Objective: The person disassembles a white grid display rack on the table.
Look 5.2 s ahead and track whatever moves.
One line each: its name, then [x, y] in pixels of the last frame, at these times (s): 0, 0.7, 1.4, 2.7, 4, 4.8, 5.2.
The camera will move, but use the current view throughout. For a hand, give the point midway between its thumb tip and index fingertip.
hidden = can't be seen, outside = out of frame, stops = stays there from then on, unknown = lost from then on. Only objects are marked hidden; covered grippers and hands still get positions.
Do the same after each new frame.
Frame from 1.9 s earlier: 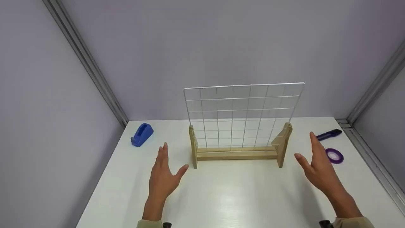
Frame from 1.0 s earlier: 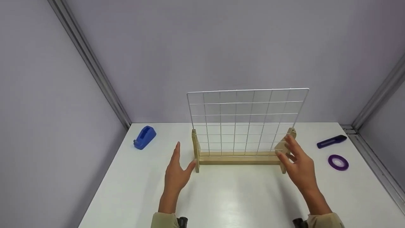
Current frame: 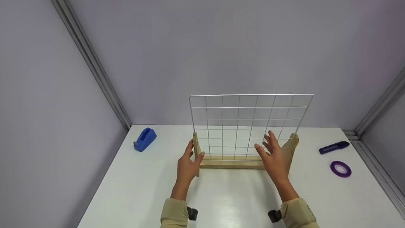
right hand: [263, 136] [259, 133] [253, 133] [257, 127] stops

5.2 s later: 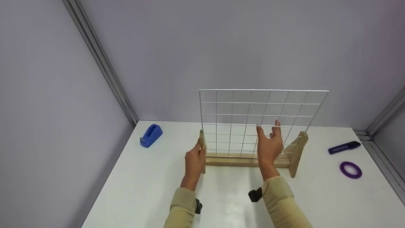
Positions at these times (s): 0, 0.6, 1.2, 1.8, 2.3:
white wire grid panel: [255, 127] [254, 125] [254, 120] [255, 111] [256, 101]
right hand: [267, 122] [267, 118] [268, 113] [270, 105] [271, 95]

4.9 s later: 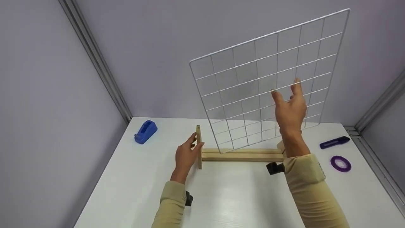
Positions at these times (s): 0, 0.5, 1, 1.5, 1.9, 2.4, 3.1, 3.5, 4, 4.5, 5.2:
white wire grid panel: [268, 92] [276, 103] [281, 110] [280, 118] [276, 125] [274, 129] [272, 137] [272, 141] [271, 144] [269, 147] [267, 151]
wooden rack stand: [244, 155] [243, 155] [244, 155] [242, 155] [239, 153] [238, 152] [236, 151] [236, 150] [234, 148] [231, 147] [230, 146]
left hand: [200, 136] [202, 130] [204, 131] [202, 134] [200, 135] [199, 137] [198, 139] [196, 140] [194, 141] stops
right hand: [285, 84] [294, 92] [297, 99] [296, 106] [293, 111] [290, 117] [288, 123] [288, 127] [285, 130] [283, 134] [280, 137]

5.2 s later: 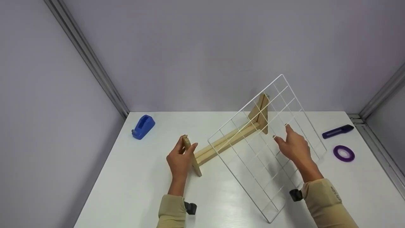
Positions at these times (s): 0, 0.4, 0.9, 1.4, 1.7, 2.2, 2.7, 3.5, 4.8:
white wire grid panel: [268, 144] [268, 146] [267, 149] [268, 153] [269, 156] [269, 158] [269, 163] [270, 168] [275, 173]
wooden rack stand: [229, 140] [229, 140] [227, 139] [226, 139] [226, 139] [225, 139] [223, 139] [221, 142] [220, 143]
left hand: [190, 138] [190, 139] [189, 140] [188, 141] [188, 142] [187, 143] [187, 145] [184, 148] [189, 155]
right hand: [281, 129] [280, 131] [277, 135] [277, 139] [277, 141] [276, 144] [275, 148] [275, 153] [275, 162]

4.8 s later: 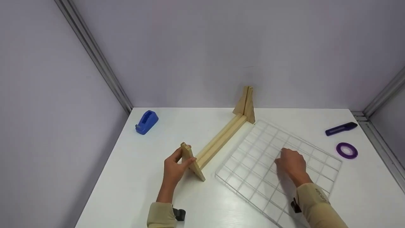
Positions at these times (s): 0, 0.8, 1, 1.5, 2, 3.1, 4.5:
white wire grid panel: [278, 169] [278, 169] [278, 169] [277, 169] [277, 169] [277, 165] [275, 161]
wooden rack stand: [223, 138] [222, 139] [223, 139] [222, 139] [222, 139] [218, 142] [211, 144]
left hand: [192, 150] [191, 151] [190, 151] [191, 149] [196, 154] [195, 166] [193, 164]
right hand: [278, 158] [277, 160] [277, 160] [277, 151] [268, 157] [261, 162] [268, 165]

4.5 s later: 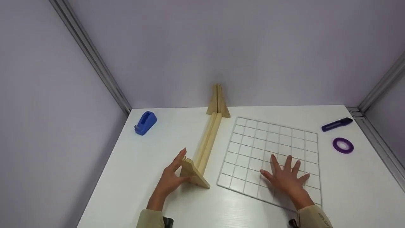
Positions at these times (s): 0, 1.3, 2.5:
left hand: [191, 162] [203, 175] [207, 175]

